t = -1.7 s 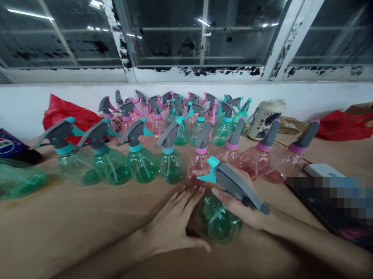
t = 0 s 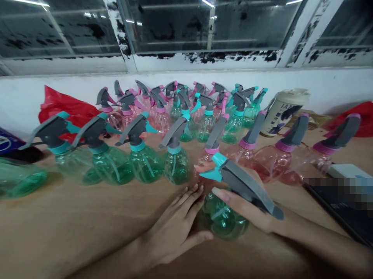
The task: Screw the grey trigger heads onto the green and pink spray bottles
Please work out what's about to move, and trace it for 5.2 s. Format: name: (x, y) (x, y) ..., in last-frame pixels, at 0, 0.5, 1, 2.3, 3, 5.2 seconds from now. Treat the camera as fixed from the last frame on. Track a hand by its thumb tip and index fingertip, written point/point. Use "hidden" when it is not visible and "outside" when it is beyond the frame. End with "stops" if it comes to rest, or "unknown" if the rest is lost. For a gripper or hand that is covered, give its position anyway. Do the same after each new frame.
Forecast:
left hand: (213, 240)/(207, 198) (212, 235)/(206, 198) (214, 237)/(206, 199) (216, 237)/(206, 198) (216, 234)/(206, 198) (214, 232)/(206, 197)
right hand: (214, 193)/(202, 172) (214, 194)/(200, 176) (219, 190)/(212, 192) (217, 191)/(204, 179) (218, 191)/(207, 186) (218, 190)/(214, 193)

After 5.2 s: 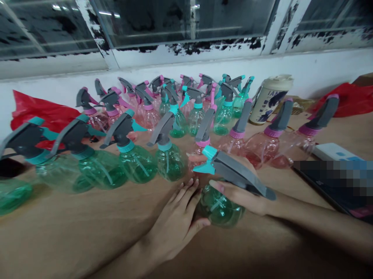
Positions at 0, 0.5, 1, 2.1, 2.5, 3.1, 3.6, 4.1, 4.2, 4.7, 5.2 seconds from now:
green spray bottle with grey trigger head: (223, 197) (224, 198) (224, 200) outside outside (17, 209) (23, 194) (21, 186) stops
green spray bottle with grey trigger head: (57, 168) (57, 168) (57, 168) (57, 168) (57, 168) (57, 168) (58, 181) (19, 200) outside outside (207, 217)
left hand: (212, 222)/(202, 190) (211, 221)/(203, 191) (213, 228)/(204, 189) outside/(121, 252) outside/(21, 274) (26, 225)/outside (15, 204)/(3, 193) outside outside outside/(85, 261) (233, 253)/(198, 210)

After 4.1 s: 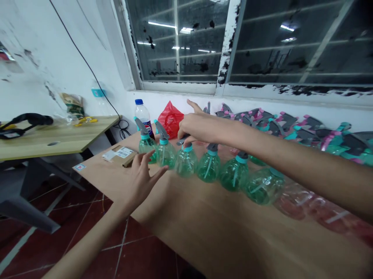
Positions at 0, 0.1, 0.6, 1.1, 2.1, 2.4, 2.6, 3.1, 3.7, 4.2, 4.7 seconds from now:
green spray bottle with grey trigger head: (186, 157) (185, 161) (237, 244) (322, 250) outside (370, 250) (368, 250) (364, 248) (363, 248) (368, 251) (371, 250)
left hand: (166, 166)/(157, 151) (168, 173)/(161, 156) outside/(231, 213) outside/(309, 238) (301, 276)/(300, 224) unknown
right hand: (183, 144)/(185, 145) (181, 149)/(184, 151) (289, 250)/(260, 245) (352, 267)/(340, 206) (371, 223)/(351, 212) outside/(356, 220) (368, 220)/(355, 222) (362, 226)/(339, 211) (355, 225)/(335, 201) (359, 222)/(359, 224) (370, 231)/(341, 207)

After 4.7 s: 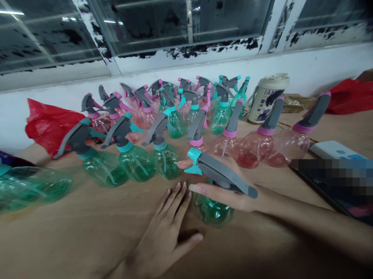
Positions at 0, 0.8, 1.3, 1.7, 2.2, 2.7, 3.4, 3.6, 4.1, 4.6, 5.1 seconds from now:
green spray bottle with grey trigger head: (214, 198) (215, 198) (217, 197) (215, 198) (215, 198) (216, 199) (218, 206) (213, 215) outside (98, 268) (120, 237)
left hand: (199, 233)/(192, 192) (199, 235)/(191, 192) (199, 235)/(192, 192) (199, 235)/(192, 192) (198, 233)/(192, 192) (198, 233)/(192, 192) (198, 236)/(192, 193) (194, 246)/(187, 199) outside/(126, 234) outside/(109, 234) (155, 255)/(135, 212)
right hand: (193, 192)/(184, 174) (194, 187)/(185, 177) (193, 185)/(190, 179) (193, 187)/(194, 186) (193, 186)/(193, 185) (193, 187)/(185, 177) (191, 197)/(186, 179) (187, 208)/(180, 183) outside/(67, 244) outside/(7, 272) (74, 246)/(63, 233)

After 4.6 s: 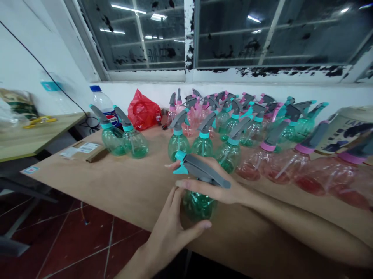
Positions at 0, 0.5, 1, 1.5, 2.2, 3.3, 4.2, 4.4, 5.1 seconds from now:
green spray bottle with grey trigger head: (200, 195) (209, 186) (213, 185) (199, 186) (151, 152) (156, 138) stops
green spray bottle with grey trigger head: (178, 143) (178, 143) (178, 143) (178, 143) (178, 143) (177, 145) (232, 197) (259, 204) (304, 198)
left hand: (207, 223)/(192, 183) (222, 214)/(204, 179) (223, 210)/(205, 176) (211, 207)/(191, 172) (156, 164)/(146, 146) (157, 150)/(148, 133) unknown
right hand: (181, 187)/(171, 169) (197, 173)/(188, 164) (198, 169)/(194, 168) (182, 173)/(175, 158) (158, 156)/(162, 146) (170, 144)/(182, 138) (255, 219)/(223, 181) (286, 220)/(255, 160) (290, 178)/(273, 169)

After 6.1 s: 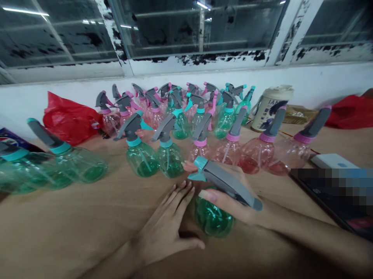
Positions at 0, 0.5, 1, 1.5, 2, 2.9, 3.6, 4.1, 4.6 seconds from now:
left hand: (205, 249)/(197, 185) (202, 238)/(199, 189) (201, 237)/(198, 192) stops
right hand: (199, 199)/(196, 192) (197, 197)/(202, 194) (198, 198)/(195, 189) (197, 191)/(194, 185) (197, 193)/(192, 182) (200, 195)/(199, 192) (197, 189)/(204, 193) (200, 195)/(201, 196) (199, 196)/(195, 188)

